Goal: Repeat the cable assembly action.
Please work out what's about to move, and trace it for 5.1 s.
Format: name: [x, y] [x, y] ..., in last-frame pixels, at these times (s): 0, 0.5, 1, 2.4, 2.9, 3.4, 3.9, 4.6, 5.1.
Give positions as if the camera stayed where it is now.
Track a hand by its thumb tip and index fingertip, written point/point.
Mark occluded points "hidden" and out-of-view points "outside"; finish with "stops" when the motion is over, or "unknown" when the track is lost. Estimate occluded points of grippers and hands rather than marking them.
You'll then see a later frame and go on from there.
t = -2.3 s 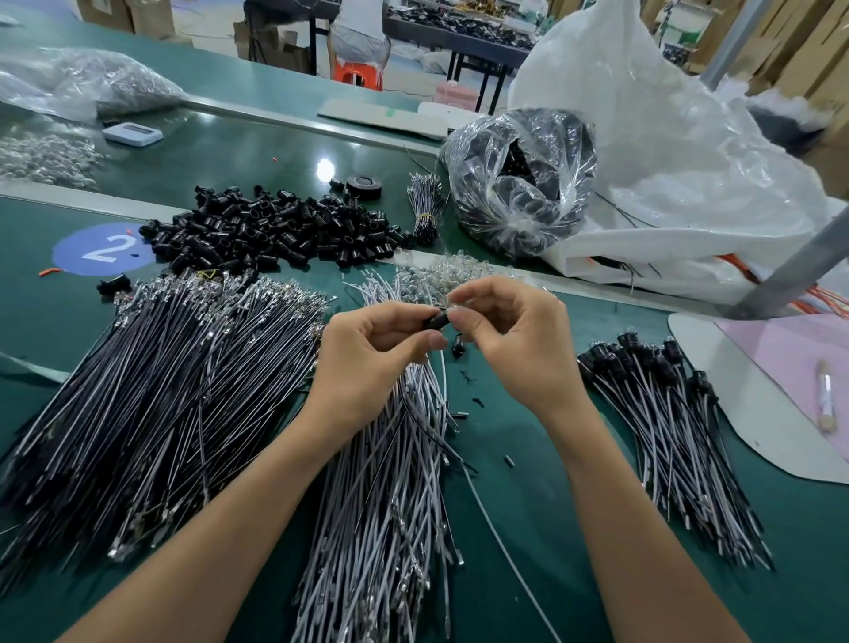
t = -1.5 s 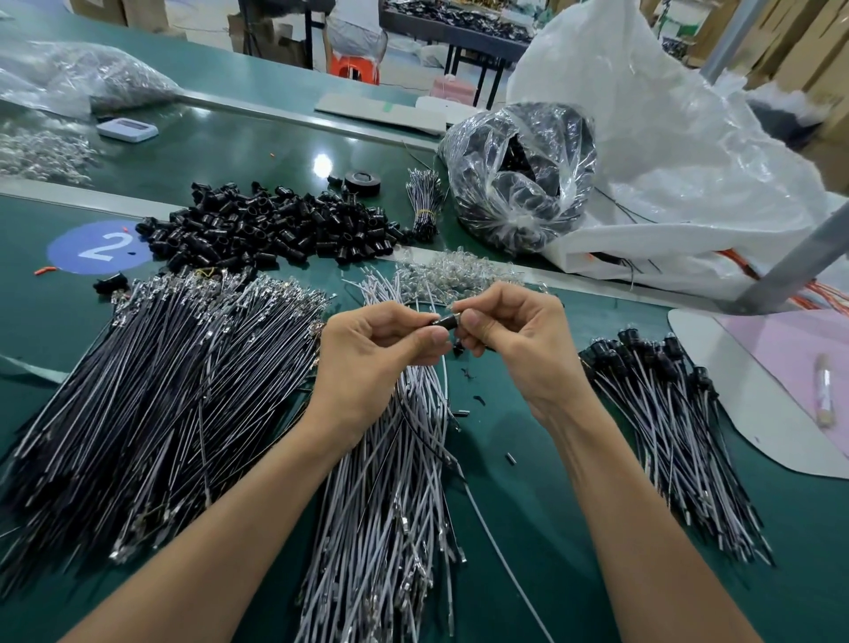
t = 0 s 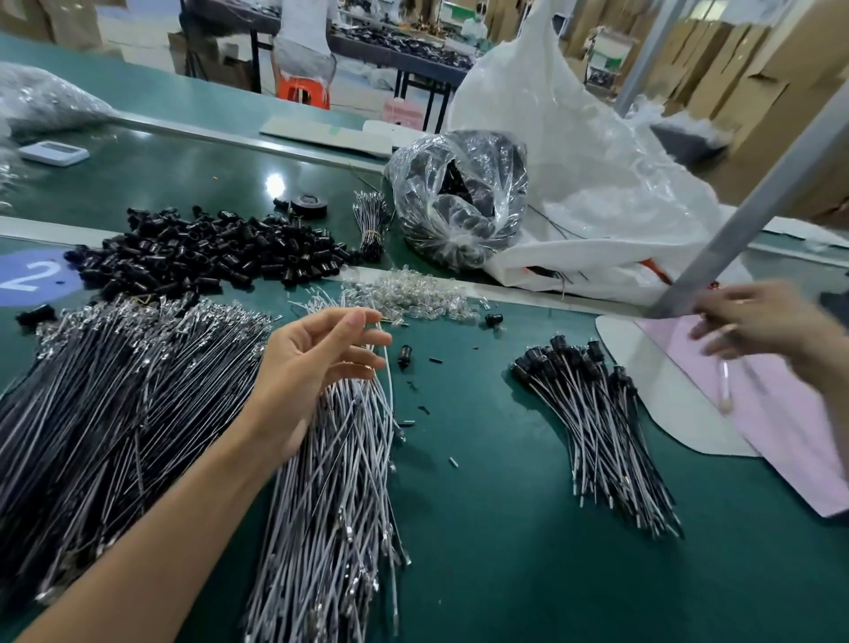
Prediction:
black socket with attached wires: [756, 384] [662, 399] [670, 406] stops
grey wire with metal terminal: hidden hidden [390, 373] hidden hidden [472, 446] [459, 446] [434, 456] [460, 461]
black wire with metal terminal: hidden hidden hidden hidden hidden hidden [361, 362] [398, 310] [436, 302]
left hand: [362, 317]/[383, 319] [350, 313]/[365, 318] [289, 293]/[307, 306] unknown
right hand: [695, 296]/[696, 317] [607, 307]/[611, 311] [376, 316]/[401, 343] unknown

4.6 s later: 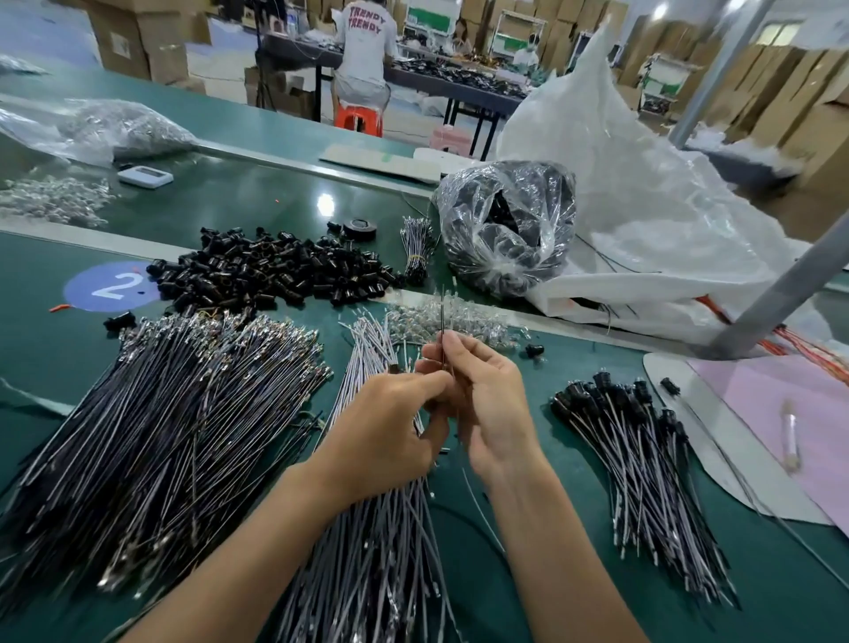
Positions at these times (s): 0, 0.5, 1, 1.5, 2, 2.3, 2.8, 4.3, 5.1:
grey wire with metal terminal: [470, 488] [495, 496] [495, 494] [495, 492] [497, 514] [434, 349] [433, 351] [434, 362] [485, 495]
black wire with metal terminal: [442, 338] [479, 333] [464, 336] [458, 337] [427, 348] [431, 350] [433, 353] [435, 364] [419, 361]
black plastic socket: hidden hidden hidden [366, 266] [385, 336] [387, 342] [397, 348] [404, 357] [406, 359]
left hand: [440, 412]/[457, 406] [391, 324]/[408, 301] [321, 301]/[336, 294] [365, 276]/[365, 263] [384, 357]/[389, 326] [387, 361]/[390, 331] [397, 365]/[400, 336] [410, 371]/[404, 342] [395, 359]/[402, 345]
right hand: [439, 335]/[432, 342] [488, 339]/[488, 343] [475, 344]/[475, 349] [467, 347]/[468, 351] [447, 354]/[444, 352] [451, 350]/[448, 348] [448, 352]/[446, 349] [447, 358]/[444, 365] [414, 367]/[414, 368]

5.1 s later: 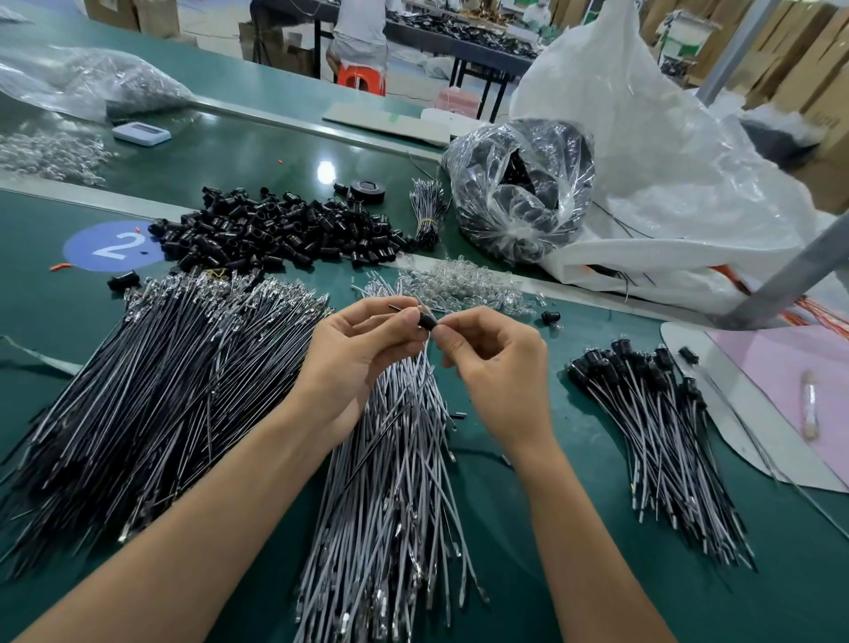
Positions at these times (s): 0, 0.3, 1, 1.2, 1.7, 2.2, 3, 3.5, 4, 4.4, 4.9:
grey wire with metal terminal: [505, 459] [443, 313] [437, 314] [437, 313] [444, 317] [408, 309] [415, 325] [416, 301] [415, 302] [420, 293] [383, 293]
black wire with metal terminal: [438, 323] [443, 341] [437, 326] [438, 325] [442, 327] [445, 333] [417, 330] [412, 308] [412, 308] [429, 307] [352, 281]
black plastic socket: [424, 321] [395, 302] [397, 300] [403, 303] [425, 317] [430, 320] [435, 340] [483, 330] [481, 327] [472, 334] [437, 332]
left hand: [413, 321]/[420, 306] [380, 304]/[383, 287] [385, 305]/[387, 287] [389, 307]/[392, 289] [409, 322]/[407, 308] [415, 324]/[413, 292] [425, 338]/[434, 327] [330, 277]/[334, 268] [328, 270]/[328, 262] [335, 258]/[334, 251] [415, 310]/[419, 318]
right hand: [432, 330]/[432, 330] [464, 324]/[463, 319] [453, 329]/[452, 328] [455, 325]/[456, 325] [449, 322]/[448, 328] [435, 342]/[441, 306] [431, 351]/[437, 335] [474, 339]/[483, 331] [471, 339]/[475, 326] [467, 340]/[468, 338] [430, 344]/[438, 339]

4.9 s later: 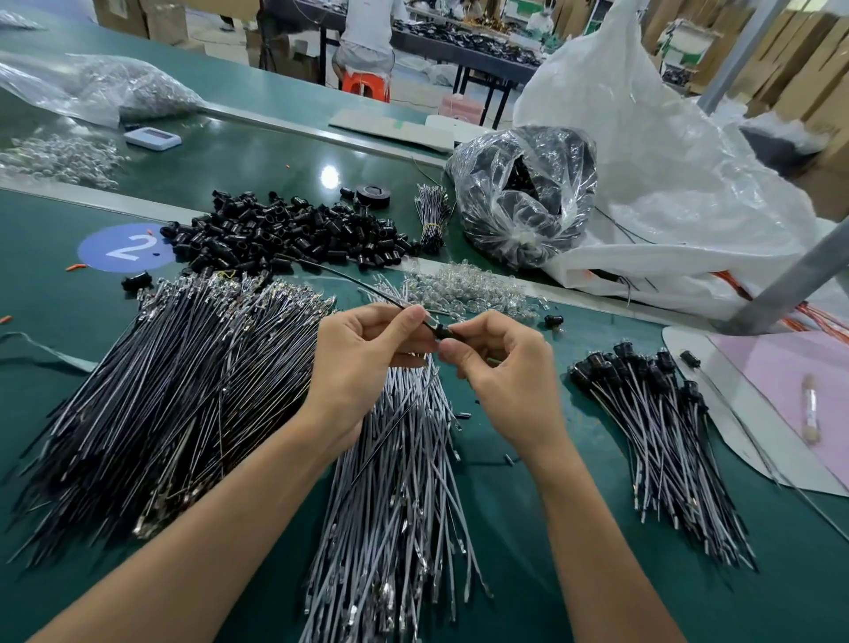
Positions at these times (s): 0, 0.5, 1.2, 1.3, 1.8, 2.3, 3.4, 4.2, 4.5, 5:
grey wire with metal terminal: [391, 294] [376, 271] [355, 282] [344, 280] [366, 281] [538, 509] [495, 489] [489, 471] [492, 473] [496, 482]
black wire with metal terminal: [361, 282] [346, 278] [371, 305] [375, 305] [424, 294] [534, 391] [459, 401] [463, 396] [468, 395] [478, 391]
black plastic socket: [443, 333] [437, 339] [449, 343] [458, 342] [508, 307] [508, 299] [432, 313] [433, 327] [438, 323] [435, 319]
left hand: [421, 311]/[426, 320] [414, 306]/[422, 316] [382, 292]/[381, 291] [351, 280]/[350, 278] [309, 263]/[318, 265] [377, 275]/[400, 292] [445, 329]/[445, 307] [426, 305]/[434, 302] [417, 300]/[428, 288] [414, 303]/[420, 295]
right hand: [436, 345]/[444, 340] [428, 348]/[440, 352] [440, 349]/[448, 351] [449, 346]/[457, 349] [502, 314]/[509, 308] [510, 313]/[498, 296] [426, 344]/[440, 331] [428, 349]/[435, 349] [434, 345]/[439, 350] [442, 336]/[441, 341]

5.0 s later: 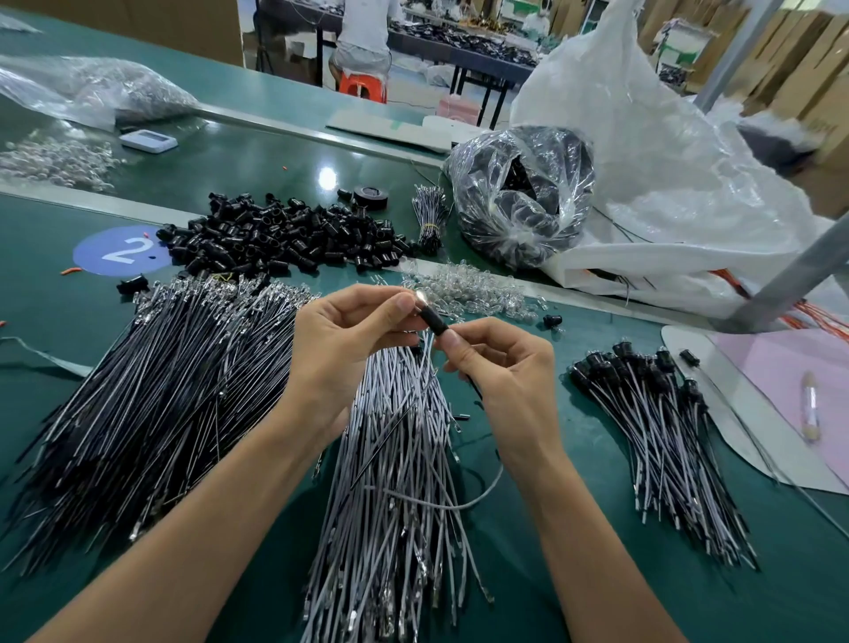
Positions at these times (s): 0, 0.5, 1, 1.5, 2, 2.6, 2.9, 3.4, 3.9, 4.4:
grey wire with metal terminal: [495, 484] [493, 490] [488, 480] [487, 483] [490, 486] [488, 488] [487, 488] [478, 493] [465, 500] [459, 477]
black wire with metal terminal: [476, 392] [465, 381] hidden hidden hidden hidden hidden hidden hidden [353, 381]
black plastic socket: [432, 320] [427, 323] [430, 328] [424, 335] [433, 328] [427, 328] [435, 317] [434, 312] [417, 298] [390, 304]
left hand: [411, 304]/[417, 296] [416, 310]/[417, 304] [424, 314]/[429, 306] [418, 323]/[414, 323] [423, 314]/[428, 312] [420, 311]/[423, 311] [439, 328]/[444, 306] [441, 329]/[450, 305] [427, 316]/[438, 300] [392, 317]/[395, 312]
right hand: [440, 337]/[439, 342] [437, 338]/[431, 339] [436, 343]/[428, 334] [418, 351]/[422, 340] [428, 346]/[429, 339] [421, 348]/[422, 347] [432, 340]/[434, 344] [421, 340]/[426, 349] [403, 350]/[411, 363] [470, 319]/[457, 301]

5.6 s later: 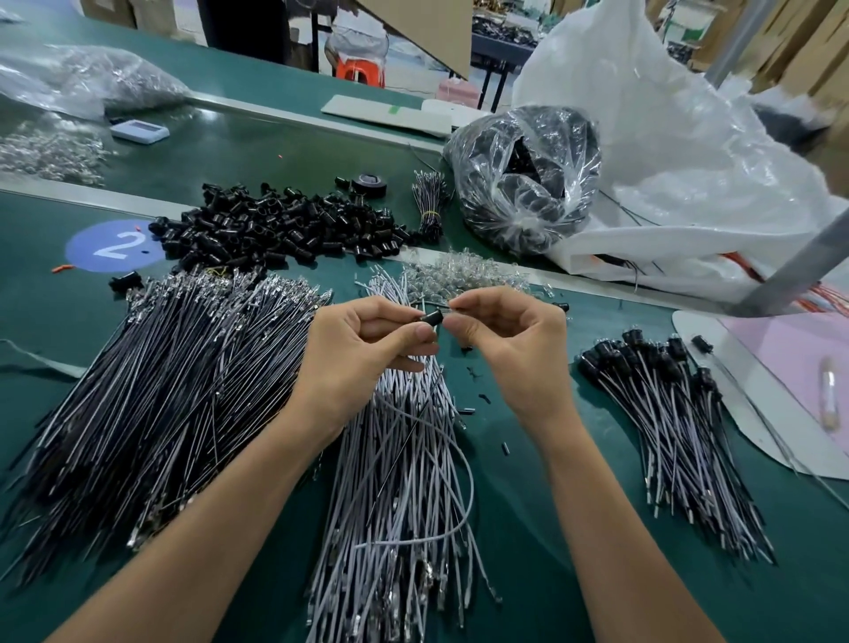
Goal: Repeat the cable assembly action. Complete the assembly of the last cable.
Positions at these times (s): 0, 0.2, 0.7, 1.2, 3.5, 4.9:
grey wire with metal terminal: [471, 477] [471, 475] [473, 476] [476, 478] outside [773, 505]
black plastic socket: [432, 320] [436, 323] [441, 332] [444, 325] [783, 316] [702, 364]
tiny clear bulb: [442, 308] [447, 315] [453, 328] [454, 324] hidden hidden
left hand: [430, 331]/[426, 319] [436, 335]/[432, 323] [437, 346]/[434, 333] [437, 341]/[437, 330] [397, 295]/[429, 305] [356, 277]/[382, 298]
right hand: [440, 318]/[449, 305] [441, 321]/[448, 312] [458, 334]/[449, 319] [456, 327]/[450, 319] [778, 316]/[782, 317] [460, 253]/[461, 253]

